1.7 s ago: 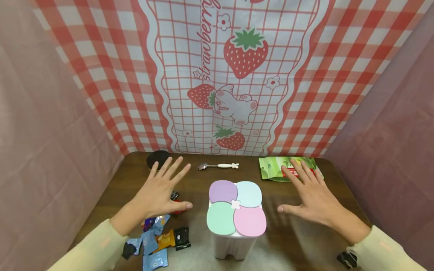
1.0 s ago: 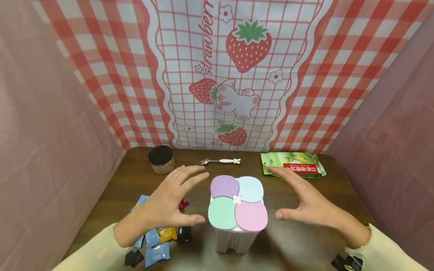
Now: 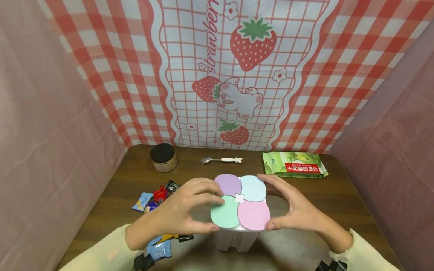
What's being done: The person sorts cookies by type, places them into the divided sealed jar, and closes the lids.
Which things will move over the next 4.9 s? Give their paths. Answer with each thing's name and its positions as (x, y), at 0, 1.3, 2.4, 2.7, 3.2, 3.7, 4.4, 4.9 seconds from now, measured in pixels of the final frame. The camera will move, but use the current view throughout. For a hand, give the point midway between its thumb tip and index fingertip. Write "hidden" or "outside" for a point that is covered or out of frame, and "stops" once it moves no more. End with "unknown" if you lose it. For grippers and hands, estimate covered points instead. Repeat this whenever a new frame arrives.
green petal-shaped jar lid: (224, 212) (227, 207) (236, 199) stops
left hand: (222, 216) (219, 206) (226, 190) (226, 190) (226, 190) (223, 187) (172, 178) (162, 187)
right hand: (261, 199) (260, 201) (261, 199) (260, 195) (248, 207) stops

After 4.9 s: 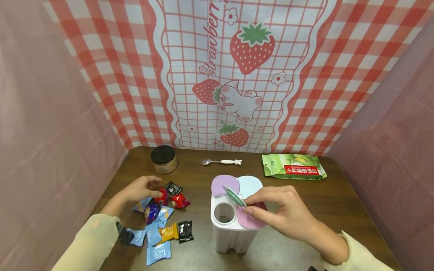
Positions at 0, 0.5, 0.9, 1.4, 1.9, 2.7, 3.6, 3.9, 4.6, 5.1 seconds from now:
red wrapped cookie: (162, 197) (162, 197) (162, 197) (161, 197) (160, 190) (192, 182) (218, 202) (221, 208) (223, 212) (225, 212)
left hand: (163, 188) (162, 194) (160, 196) (159, 196) (159, 185) (189, 182) (221, 206) (225, 212) (227, 214) (226, 216)

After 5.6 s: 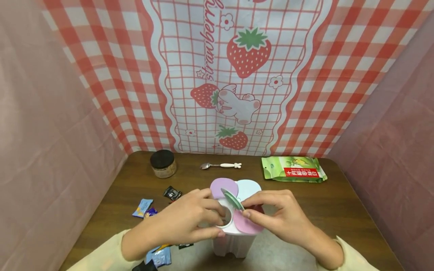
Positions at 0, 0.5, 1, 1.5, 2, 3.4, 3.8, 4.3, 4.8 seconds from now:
red wrapped cookie: (179, 206) (179, 206) (179, 206) (179, 206) (181, 205) (177, 194) (184, 185) (196, 190) (211, 208)
left hand: (223, 230) (220, 194) (197, 179) (183, 191) (181, 200) (180, 194) (185, 185) (193, 187) (209, 202)

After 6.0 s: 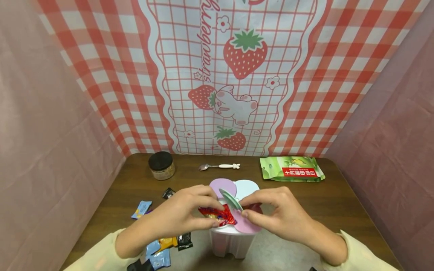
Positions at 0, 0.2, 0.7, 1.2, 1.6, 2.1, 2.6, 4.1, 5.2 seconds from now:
red wrapped cookie: (219, 215) (220, 216) (222, 215) (227, 215) (227, 215) (228, 214) (226, 215) (225, 221) (225, 221)
left hand: (222, 218) (222, 218) (223, 218) (221, 222) (222, 222) (221, 224) (220, 225) (176, 196) (156, 221)

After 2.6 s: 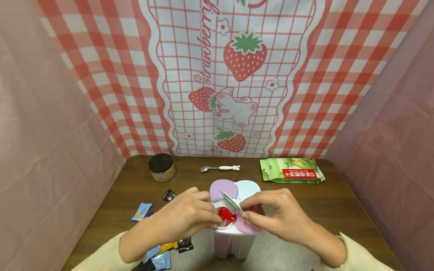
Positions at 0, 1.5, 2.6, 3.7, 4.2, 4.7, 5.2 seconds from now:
purple wrapped cookie: hidden hidden (150, 221) (147, 221) (149, 211) (157, 203) (179, 199)
left hand: (221, 226) (177, 197) (156, 223) (151, 223) (152, 214) (161, 201) (180, 198)

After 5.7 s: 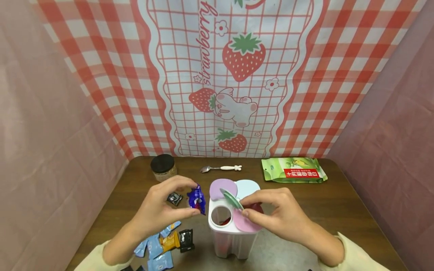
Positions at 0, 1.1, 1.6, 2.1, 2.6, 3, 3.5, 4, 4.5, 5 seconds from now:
purple wrapped cookie: (197, 200) (218, 209) (221, 212) (221, 212) (225, 217) (223, 217) (221, 215) (223, 222) stops
left hand: (198, 200) (223, 211) (219, 207) (221, 209) (224, 216) (227, 214) (221, 222) (219, 211) (223, 189) (225, 193)

